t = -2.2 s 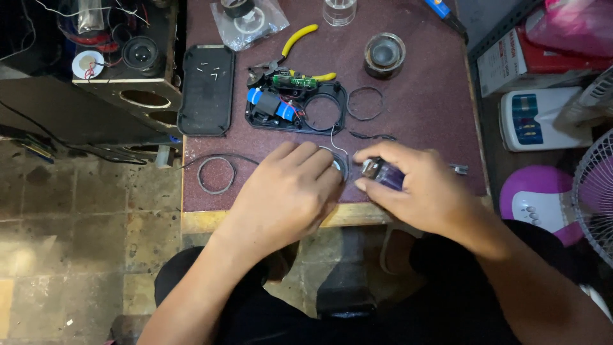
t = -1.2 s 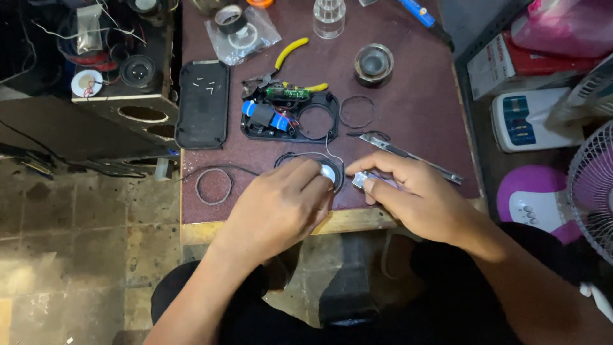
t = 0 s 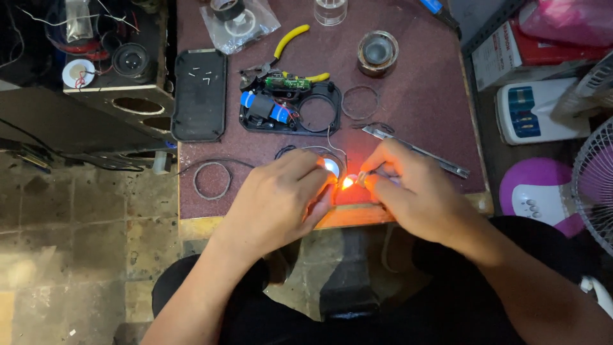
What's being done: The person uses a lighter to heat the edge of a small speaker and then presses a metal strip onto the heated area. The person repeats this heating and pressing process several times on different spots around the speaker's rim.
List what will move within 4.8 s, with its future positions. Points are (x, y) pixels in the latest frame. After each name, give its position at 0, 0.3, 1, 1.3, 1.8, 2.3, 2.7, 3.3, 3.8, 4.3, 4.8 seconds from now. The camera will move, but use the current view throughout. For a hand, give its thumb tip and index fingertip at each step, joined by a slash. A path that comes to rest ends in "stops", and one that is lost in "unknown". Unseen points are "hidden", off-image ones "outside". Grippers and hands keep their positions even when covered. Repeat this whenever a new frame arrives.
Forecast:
purple lighter: (370, 179) (376, 170) (391, 169) (394, 169) (393, 158) (385, 162) (371, 176) (373, 179) (365, 184) (385, 167) (388, 165)
left hand: (326, 187)/(317, 184) (331, 183)/(320, 185) (326, 185)/(322, 187) (331, 180)/(325, 179) (333, 180)/(331, 176) stops
right hand: (370, 182)/(369, 179) (379, 168)/(369, 157) (368, 181)/(360, 159) (382, 163)/(357, 153) (385, 167)/(369, 153) (373, 168)/(354, 152) (374, 175)/(352, 163) (371, 179)/(359, 178) (367, 185)/(360, 181) (386, 164)/(374, 144) (388, 158)/(377, 142)

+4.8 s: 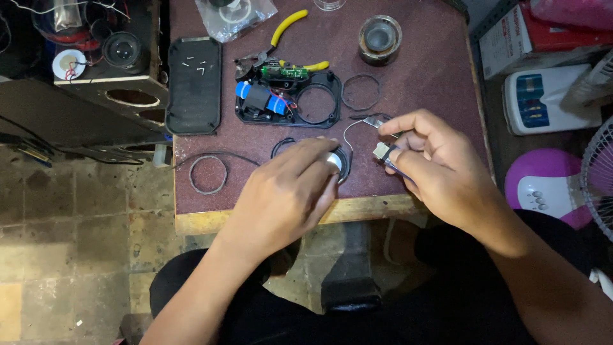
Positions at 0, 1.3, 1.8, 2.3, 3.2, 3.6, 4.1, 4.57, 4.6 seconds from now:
purple lighter: (390, 158) (396, 148) (400, 165) (384, 155) hidden hidden hidden hidden hidden
small round speaker with silver cone and wires: (333, 163) (336, 170) (330, 181) (341, 164) (365, 125) (365, 130) (359, 133) (350, 132) (351, 132)
left hand: (335, 176)/(331, 169) (338, 175)/(337, 170) (341, 209)/(348, 156) (354, 188)/(341, 116) (383, 164)/(368, 144) (378, 162)/(367, 152) (364, 156)/(363, 147) (354, 154)/(351, 155) (354, 153)/(350, 156)
right hand: (390, 151)/(378, 135) (387, 151)/(370, 131) (372, 179)/(372, 157) (377, 167)/(368, 145) (387, 143)/(364, 95) (386, 146)/(366, 102) (380, 148)/(357, 105) (373, 146)/(355, 106) (373, 147)/(354, 107)

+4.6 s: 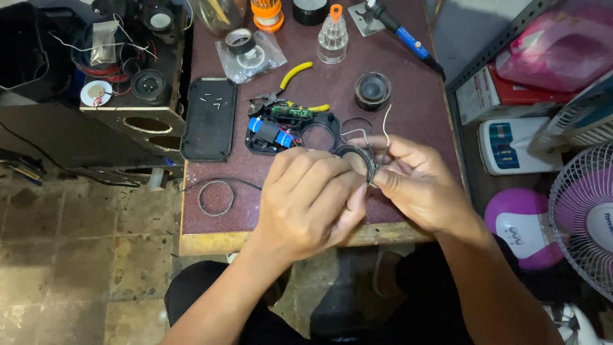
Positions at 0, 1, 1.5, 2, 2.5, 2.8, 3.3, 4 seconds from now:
left hand: (359, 180)/(355, 183) (356, 177)/(354, 173) (352, 180)/(350, 177) (352, 186)/(352, 181) (357, 189)/(355, 182) (357, 184)/(351, 181) (361, 192)/(369, 174) (347, 198)/(362, 179)
right hand: (371, 177)/(355, 143) (366, 172)/(352, 144) (365, 179)/(347, 149) (365, 175)/(348, 145) (370, 175)/(351, 144) (370, 174)/(349, 143) (380, 167)/(366, 138) (373, 177)/(360, 142)

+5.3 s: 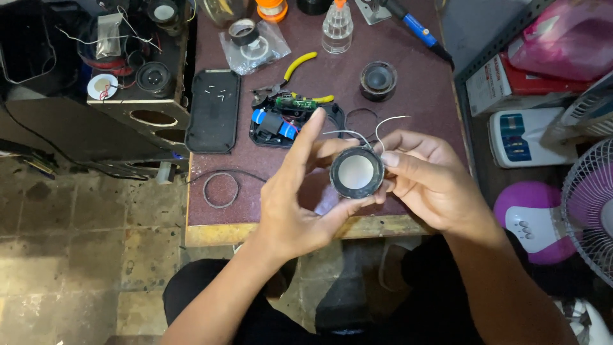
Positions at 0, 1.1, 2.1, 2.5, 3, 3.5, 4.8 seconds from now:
purple lighter: hidden hidden (392, 178) (392, 178) (392, 178) (392, 181) (386, 190)
small round speaker with silver cone and wires: (356, 172) (358, 171) (352, 168) (354, 157) (340, 152) (333, 169) (329, 172)
left hand: (373, 200)/(314, 116) (358, 191)/(314, 124) (344, 180)/(331, 132) (349, 174)/(331, 107) (343, 175)/(330, 97) (335, 190)/(336, 140) (332, 192)/(333, 170)
right hand: (387, 158)/(376, 154) (365, 198)/(360, 148) (356, 192)/(361, 142) (358, 185)/(365, 129) (388, 125)/(390, 81) (384, 189)/(382, 165) (376, 190)/(359, 175)

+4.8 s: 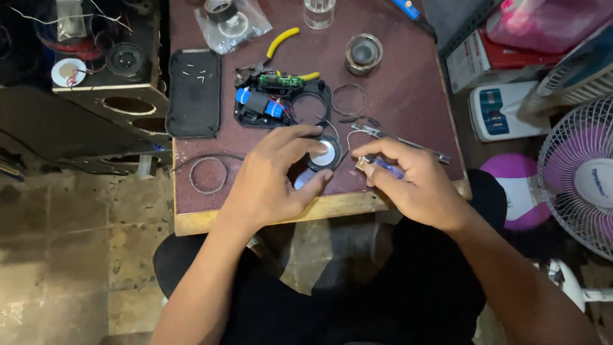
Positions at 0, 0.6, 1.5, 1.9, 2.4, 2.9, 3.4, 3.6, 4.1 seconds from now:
purple lighter: (380, 168) (376, 166) (385, 166) (371, 167) (374, 168) (379, 173) (392, 162) (384, 157) (387, 159)
small round speaker with silver cone and wires: (323, 153) (323, 153) (322, 152) (322, 153) (324, 156) (325, 154) (337, 156) (329, 151) (330, 152)
left hand: (327, 174)/(327, 151) (319, 178)/(318, 106) (340, 168)/(296, 110) (341, 165)/(294, 112) (340, 168)/(297, 116) (344, 169)/(300, 115) (357, 184)/(306, 110) (353, 174)/(298, 108) (356, 178)/(312, 118)
right hand: (370, 168)/(352, 155) (367, 166)/(359, 161) (378, 153)/(378, 147) (365, 157)/(364, 150) (367, 154)/(364, 149) (369, 159)/(365, 153) (368, 160)/(357, 146) (366, 159)/(356, 150) (360, 163)/(353, 155)

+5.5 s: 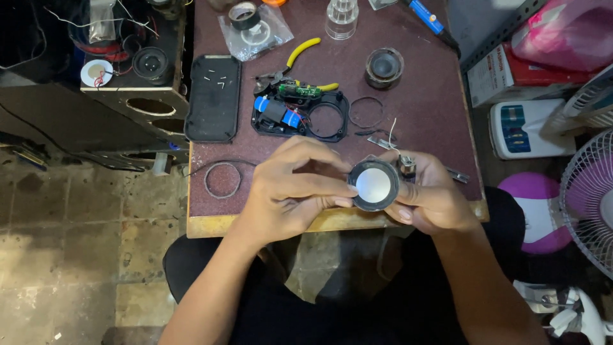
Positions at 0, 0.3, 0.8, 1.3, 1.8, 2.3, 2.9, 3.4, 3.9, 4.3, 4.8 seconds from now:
purple lighter: (407, 171) (406, 169) (407, 169) (407, 168) (404, 170) (401, 178) (391, 174) (388, 161) (383, 139) (366, 159) (359, 162)
small round speaker with silver cone and wires: (373, 185) (371, 183) (372, 182) (371, 178) (364, 179) (360, 173) (346, 156) (340, 154) (340, 153) (333, 150) (327, 149)
left hand: (341, 191)/(354, 195) (350, 200)/(356, 191) (351, 196)/(353, 190) (362, 219)/(376, 204) (345, 202)/(365, 194) (342, 205)/(360, 192) (342, 183)/(356, 176) (344, 177)/(344, 168) (339, 171)/(335, 158) (334, 167)/(331, 155) (336, 166)/(334, 151)
right hand: (393, 191)/(374, 174) (392, 187)/(370, 172) (393, 187)/(373, 175) (393, 183)/(378, 166) (384, 188)/(371, 167) (381, 182)/(372, 154) (366, 169)/(353, 147) (357, 164)/(349, 140) (360, 148)/(355, 140) (348, 163)/(343, 159) (347, 162)/(343, 156)

